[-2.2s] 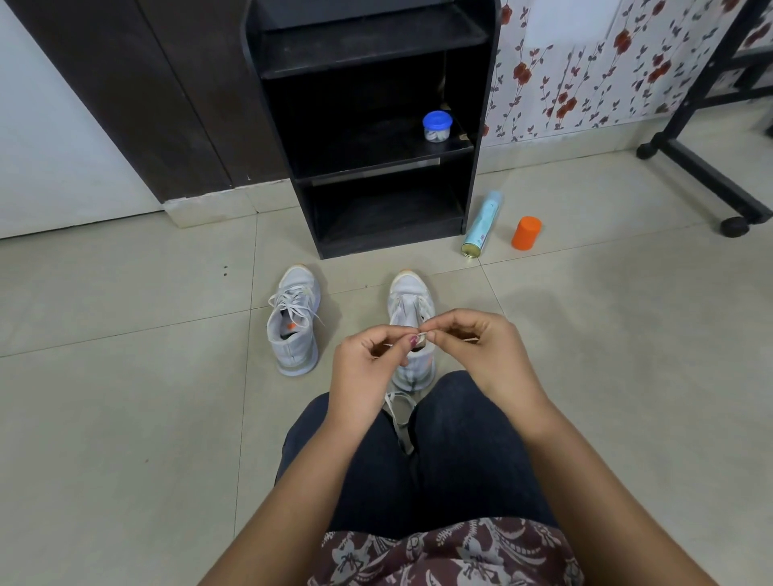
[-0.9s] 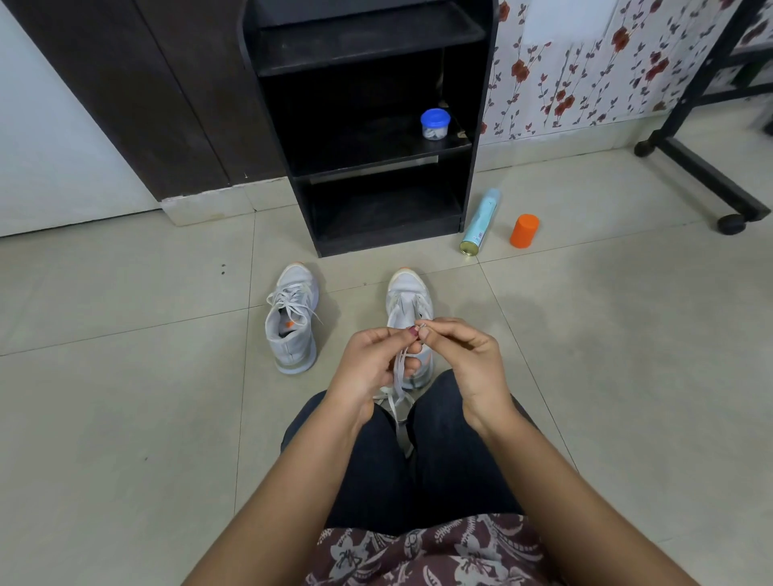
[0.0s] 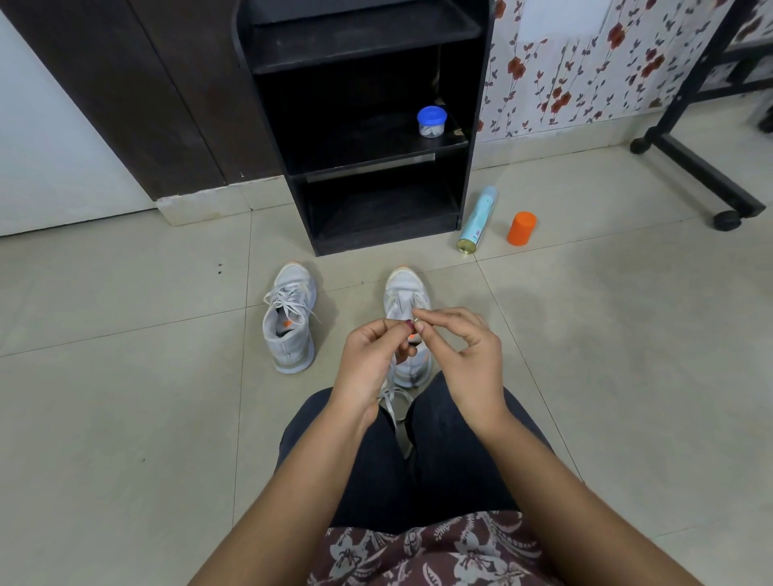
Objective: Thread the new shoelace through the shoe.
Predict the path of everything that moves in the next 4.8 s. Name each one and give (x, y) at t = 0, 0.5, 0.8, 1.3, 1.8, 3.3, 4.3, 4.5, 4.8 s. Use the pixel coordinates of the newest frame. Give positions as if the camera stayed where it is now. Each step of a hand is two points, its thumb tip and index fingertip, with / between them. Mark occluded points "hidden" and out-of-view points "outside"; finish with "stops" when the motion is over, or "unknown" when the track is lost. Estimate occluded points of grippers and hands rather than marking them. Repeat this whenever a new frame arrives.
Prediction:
long white shoelace: (391, 377) (388, 388) (409, 350) (409, 316) (407, 374) (371, 284) (422, 301) (414, 350) (401, 360)
left hand: (413, 324)/(414, 343) (410, 323)/(419, 342) (409, 322)/(419, 334) (386, 304)/(376, 331) (370, 308)/(364, 292) (339, 263)/(331, 295) (338, 274)/(326, 298) (369, 281)/(352, 306) (387, 281)/(386, 313)
right hand: (417, 326)/(414, 309) (417, 325)/(408, 315) (429, 312)/(417, 311) (483, 281)/(485, 274) (455, 270)/(447, 273) (518, 262)/(507, 263) (477, 312)/(485, 323) (422, 278)/(417, 296) (382, 281)/(396, 314)

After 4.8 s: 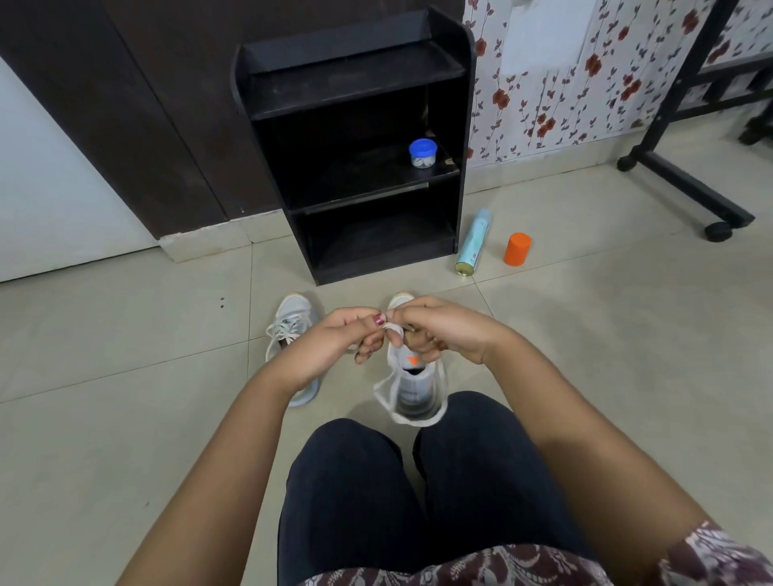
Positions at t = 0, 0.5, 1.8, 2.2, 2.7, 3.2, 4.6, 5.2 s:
long white shoelace: (405, 393) (448, 345) (485, 324) (485, 330) (484, 331) (479, 329) (477, 330) (473, 329)
white sneaker with orange tongue logo: (413, 358) (413, 358) (410, 345) (403, 368) (402, 380) stops
left hand: (387, 314)/(387, 346) (346, 325)/(351, 342) (418, 376)/(422, 353) (401, 405)/(402, 402) (394, 354)/(398, 351) (398, 356)/(406, 357) (401, 355)/(399, 363) (385, 364)/(378, 362)
right hand: (382, 314)/(397, 346) (451, 324)/(467, 337) (476, 351)/(473, 349) (441, 371)/(442, 359) (426, 357)/(436, 340) (419, 354)/(424, 333) (405, 345)/(406, 339) (388, 345)/(385, 348)

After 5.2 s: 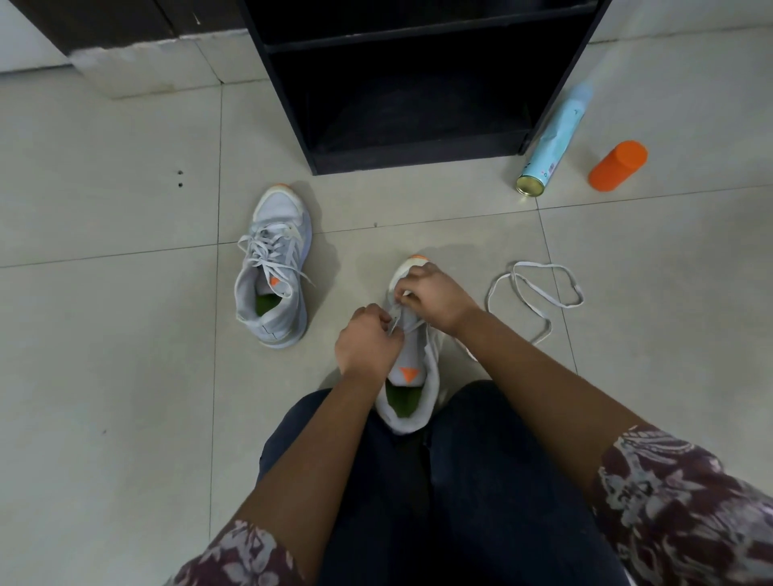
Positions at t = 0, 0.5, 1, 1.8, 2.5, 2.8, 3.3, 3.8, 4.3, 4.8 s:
long white shoelace: (528, 300) (526, 288) (523, 294) (515, 312) (516, 313) (510, 310) (453, 335) (454, 307) (419, 188) (369, 237)
left hand: (396, 327)/(387, 319) (393, 317)/(389, 311) (383, 315)/(388, 315) (388, 314)/(392, 314) (387, 321)/(391, 321) (376, 323)/(377, 329) (366, 322)/(370, 334) (412, 303)/(411, 288) (363, 140)/(372, 134) (362, 254)/(354, 247)
right hand: (403, 297)/(398, 299) (401, 300)/(391, 307) (413, 307)/(390, 307) (422, 354)/(421, 355) (396, 324)/(394, 329) (416, 345)/(412, 358) (487, 380)/(496, 392) (441, 353)/(469, 319) (432, 354)/(428, 320) (415, 365)/(433, 367)

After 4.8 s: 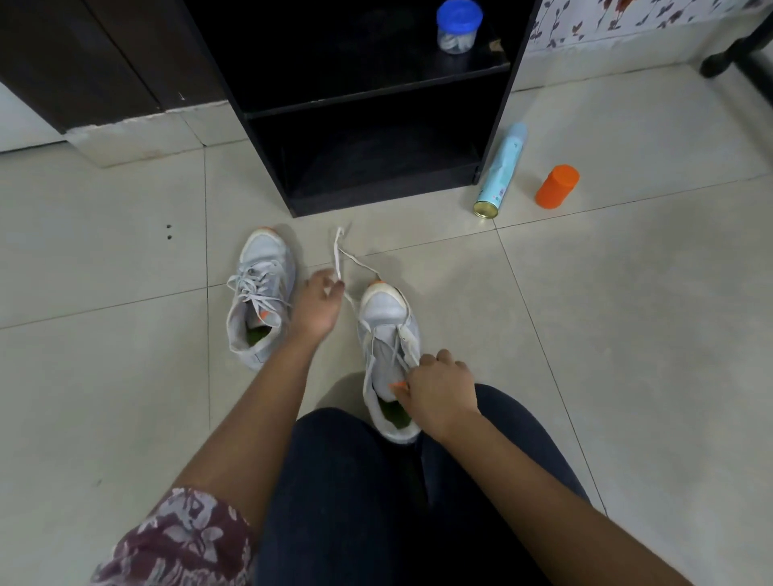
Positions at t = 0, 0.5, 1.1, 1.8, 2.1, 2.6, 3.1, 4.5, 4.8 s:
long white shoelace: (348, 266) (350, 272) (369, 295) (406, 434) (410, 447) (410, 446) (410, 445) (404, 439) (397, 412)
white sneaker with orange tongue logo: (390, 360) (379, 361) (379, 361) (391, 380) (389, 376) (373, 369) (370, 371) outside outside
left hand: (342, 280)/(335, 276) (350, 344)/(358, 330) (356, 352)/(374, 314) (366, 343)/(379, 322) (353, 348)/(373, 322) (365, 351)/(378, 321) (353, 347)/(365, 323) (358, 370)/(382, 385) (335, 348)/(364, 375)
right hand: (399, 373)/(417, 375) (389, 348)/(398, 338) (389, 356)/(384, 372) (415, 408)/(439, 443) (391, 356)/(400, 355) (375, 352)/(387, 344) (376, 356)/(398, 350) (418, 390)/(406, 407) (429, 360)/(409, 364)

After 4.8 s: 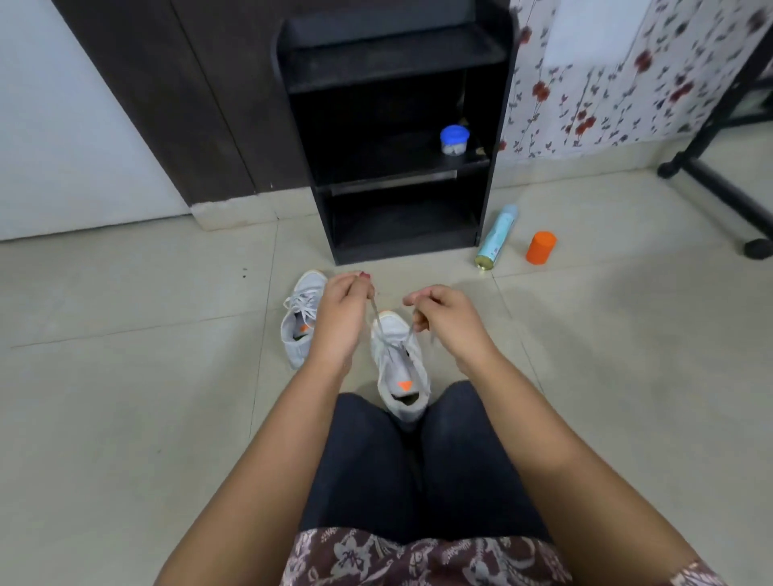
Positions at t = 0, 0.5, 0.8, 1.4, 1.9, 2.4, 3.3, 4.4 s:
long white shoelace: (399, 341) (376, 225) (367, 175) (366, 159) (403, 255) (406, 398) (399, 376) (413, 391)
white sneaker with orange tongue logo: (400, 366) (400, 366) (400, 366) (400, 366) (400, 366) (400, 366) (371, 309) (391, 347)
left hand: (363, 276)/(378, 290) (305, 106)/(342, 87) (310, 33)/outside outside (361, 191)/(379, 195) (363, 364)/(357, 356) (390, 352)/(370, 331) (356, 371)/(362, 361)
right hand: (418, 300)/(406, 303) (399, 100)/(374, 87) (387, 46)/(365, 44) outside (405, 179)/(395, 181) (438, 352)/(440, 341) (394, 330)/(394, 334) (462, 339)/(462, 342)

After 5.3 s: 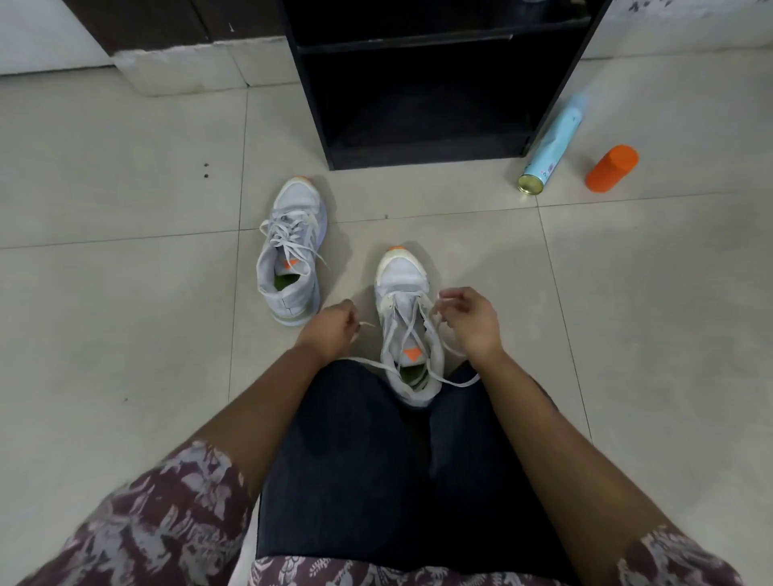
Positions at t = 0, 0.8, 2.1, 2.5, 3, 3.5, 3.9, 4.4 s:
long white shoelace: (413, 356) (446, 476) hidden (456, 411) (404, 359) (407, 343) (418, 340) (430, 347)
left hand: (353, 320)/(353, 318) outside unknown
right hand: (440, 306)/(438, 302) outside unknown

